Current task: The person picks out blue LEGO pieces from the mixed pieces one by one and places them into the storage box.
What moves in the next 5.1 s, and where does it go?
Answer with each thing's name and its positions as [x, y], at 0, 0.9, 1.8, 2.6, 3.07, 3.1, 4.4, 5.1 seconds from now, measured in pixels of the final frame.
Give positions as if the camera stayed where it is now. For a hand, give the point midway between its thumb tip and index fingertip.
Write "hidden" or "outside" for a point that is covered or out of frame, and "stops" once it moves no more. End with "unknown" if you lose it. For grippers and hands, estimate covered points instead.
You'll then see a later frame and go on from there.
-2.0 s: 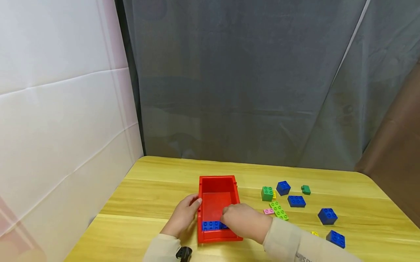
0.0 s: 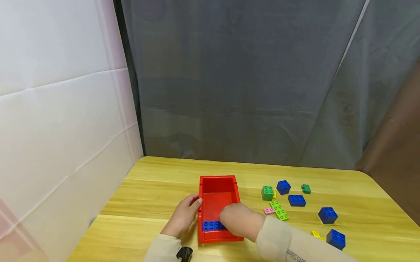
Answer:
blue square LEGO brick: [223, 226] [231, 223] stops
tall blue square LEGO brick: [336, 239] [336, 239] [336, 239] [336, 239] [336, 239] [336, 239] [335, 236] [312, 217]
right hand: [216, 225] [222, 216] [266, 211] [300, 214] [312, 223] [313, 223] [319, 231] [299, 216]

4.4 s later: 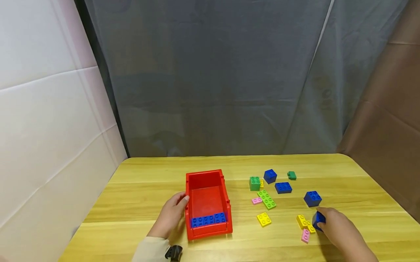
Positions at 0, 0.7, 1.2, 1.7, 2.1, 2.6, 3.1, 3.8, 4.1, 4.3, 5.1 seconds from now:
tall blue square LEGO brick: [319, 221] [296, 205] [260, 200] [232, 202] [219, 202] [204, 203] [202, 205] [199, 208] [197, 209] stops
right hand: [305, 216] [285, 204] [250, 200] [223, 203] [208, 202] [194, 204] [191, 204] [188, 207] [186, 208] stops

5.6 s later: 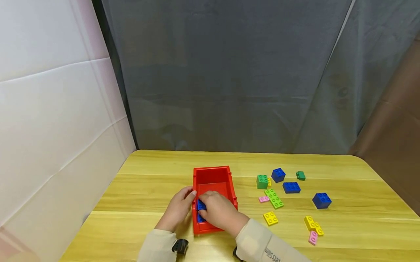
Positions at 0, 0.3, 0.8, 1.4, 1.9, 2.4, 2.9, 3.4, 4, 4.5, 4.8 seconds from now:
right hand: [190, 204] [190, 204] [192, 197] [208, 185] [249, 172] [280, 173] [299, 183] [305, 194] [307, 196] stops

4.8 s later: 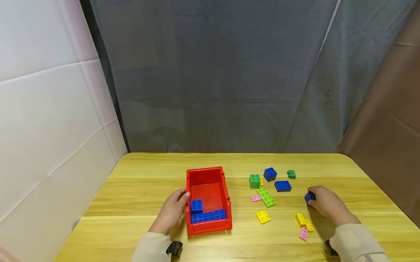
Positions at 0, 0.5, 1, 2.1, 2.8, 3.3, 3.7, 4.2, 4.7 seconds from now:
tall blue square LEGO brick: [310, 197] [301, 184] [274, 179] [235, 193] [214, 200] [210, 201] [208, 202] [206, 203] [205, 204]
right hand: [298, 195] [289, 182] [263, 179] [224, 195] [203, 200] [199, 201] [197, 201] [195, 203] [194, 204]

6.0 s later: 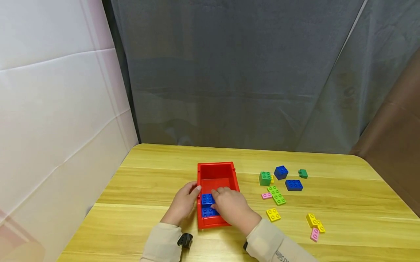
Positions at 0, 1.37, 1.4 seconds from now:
right hand: [202, 198] [210, 191] [211, 191]

